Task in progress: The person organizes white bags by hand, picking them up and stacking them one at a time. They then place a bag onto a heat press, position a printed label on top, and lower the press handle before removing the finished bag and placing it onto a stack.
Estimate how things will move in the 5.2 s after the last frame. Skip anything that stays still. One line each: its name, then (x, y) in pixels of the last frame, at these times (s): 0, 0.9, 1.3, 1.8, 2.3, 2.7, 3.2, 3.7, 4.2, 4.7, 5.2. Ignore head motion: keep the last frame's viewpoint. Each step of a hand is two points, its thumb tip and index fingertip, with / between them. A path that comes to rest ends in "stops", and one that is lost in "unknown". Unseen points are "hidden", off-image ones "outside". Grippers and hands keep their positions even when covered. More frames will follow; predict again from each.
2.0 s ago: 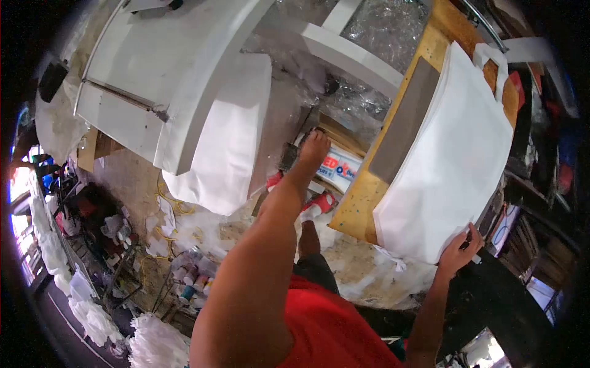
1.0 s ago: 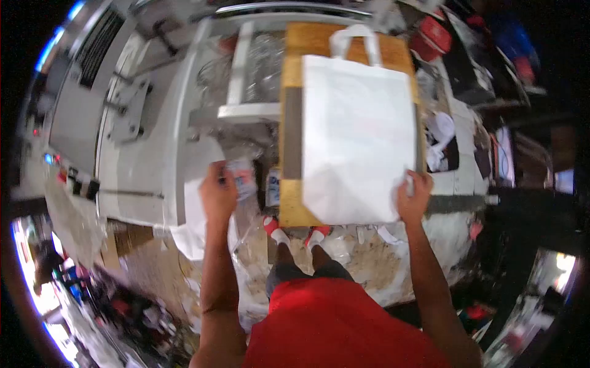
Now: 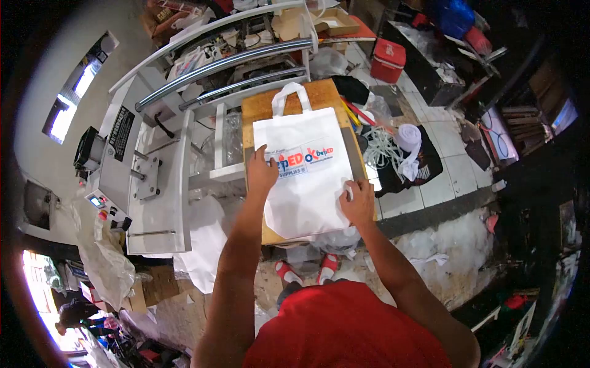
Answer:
sliding heat press head: (136, 173) (136, 173) (136, 173) (136, 173) (136, 173) (136, 173) (136, 173) (122, 181) (140, 172) (197, 162) (265, 145)
left hand: (272, 158)/(265, 144) (291, 190)/(277, 173) (290, 191)/(276, 175) (292, 191)/(276, 175) (291, 191)/(275, 176) (289, 191)/(274, 175) (278, 191)/(263, 177) (129, 230)/(118, 225) (140, 225)/(134, 221) (211, 214)/(204, 209) (250, 221)/(250, 211)
right hand: (347, 191)/(349, 181) (333, 184)/(333, 166) (332, 184)/(335, 165) (333, 183)/(335, 164) (333, 183)/(335, 164) (333, 183)/(336, 163) (333, 182)/(336, 161) (337, 198)/(338, 188) (339, 200)/(341, 188) (339, 198)/(341, 187) (262, 219)/(261, 204)

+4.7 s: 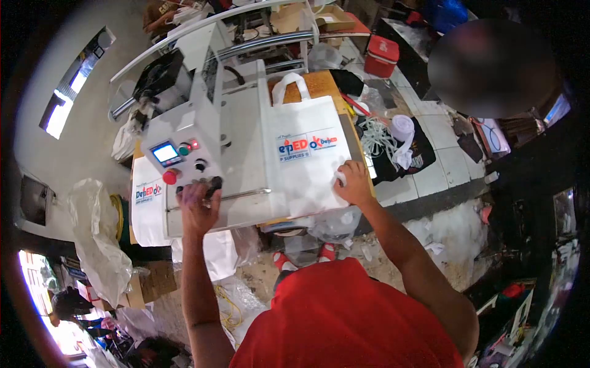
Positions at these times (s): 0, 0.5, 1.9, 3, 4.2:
sliding heat press head: (203, 143) (271, 125) (278, 126) stops
white tote bag: (214, 251) (214, 251) (211, 246) (84, 164) (162, 197)
left hand: (218, 191)/(210, 187) (259, 194)/(259, 184) (195, 260)/(191, 259) (69, 201)/(64, 192) (127, 245)/(127, 243)
right hand: (340, 178)/(341, 167) (271, 190)/(270, 175) (267, 223)/(276, 215) (95, 191)/(97, 187) (241, 227)/(244, 223)

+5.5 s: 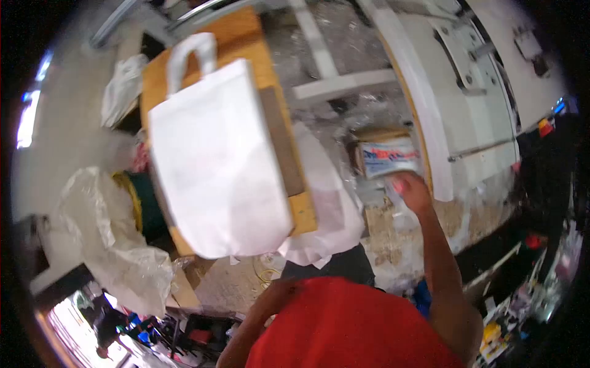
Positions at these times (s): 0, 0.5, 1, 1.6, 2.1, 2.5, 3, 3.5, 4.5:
printed DepED label: (398, 195) (223, 234) (199, 177) (202, 169) (203, 167) (202, 168) (202, 167) (204, 167) (205, 163)
left hand: (298, 289)/(298, 283) (193, 227)/(182, 211) (173, 202)/(158, 190) (179, 205)/(166, 187) (180, 205)/(165, 188) (179, 206)/(163, 188) (178, 206)/(157, 190) (179, 207)/(162, 192) (178, 226)/(172, 219)
right hand: (401, 181)/(396, 175) (252, 242)/(245, 213) (234, 193)/(235, 171) (236, 191)/(234, 165) (235, 193)/(233, 166) (234, 194)/(232, 168) (235, 193)/(233, 167) (236, 192)/(234, 165) (447, 192)/(455, 188)

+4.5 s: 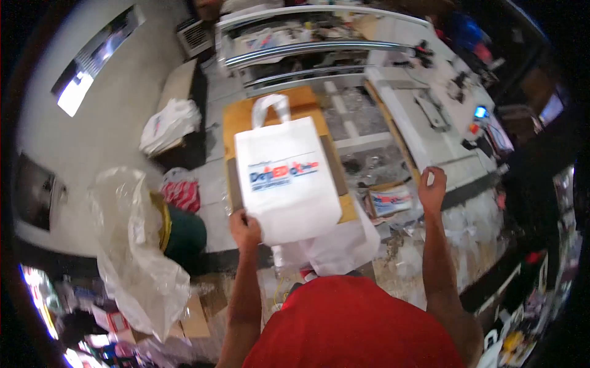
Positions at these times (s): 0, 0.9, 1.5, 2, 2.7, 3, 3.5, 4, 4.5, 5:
sliding heat press head: (442, 106) (448, 108) (447, 104) (413, 108) (311, 130) (288, 143) (260, 145) (255, 134) stops
white tote bag: (341, 244) (341, 244) (341, 244) (341, 244) (341, 244) (341, 244) (343, 233) (364, 231) (452, 231) (482, 106)
left hand: (248, 216)/(245, 210) (286, 225)/(283, 218) (285, 224)/(280, 216) (283, 224)/(279, 218) (271, 220)/(271, 208) (341, 186)/(333, 174) (316, 180)/(306, 175) (333, 256)/(311, 261) (426, 237)/(416, 223) (447, 125)/(444, 121)
right hand: (425, 170)/(428, 166) (466, 143)/(468, 139) (464, 144)/(468, 141) (432, 157)/(436, 152) (342, 183)/(343, 175) (392, 168)/(389, 161) (363, 230)/(371, 220) (393, 229)/(386, 224) (476, 197)/(464, 194) (482, 118)/(480, 114)

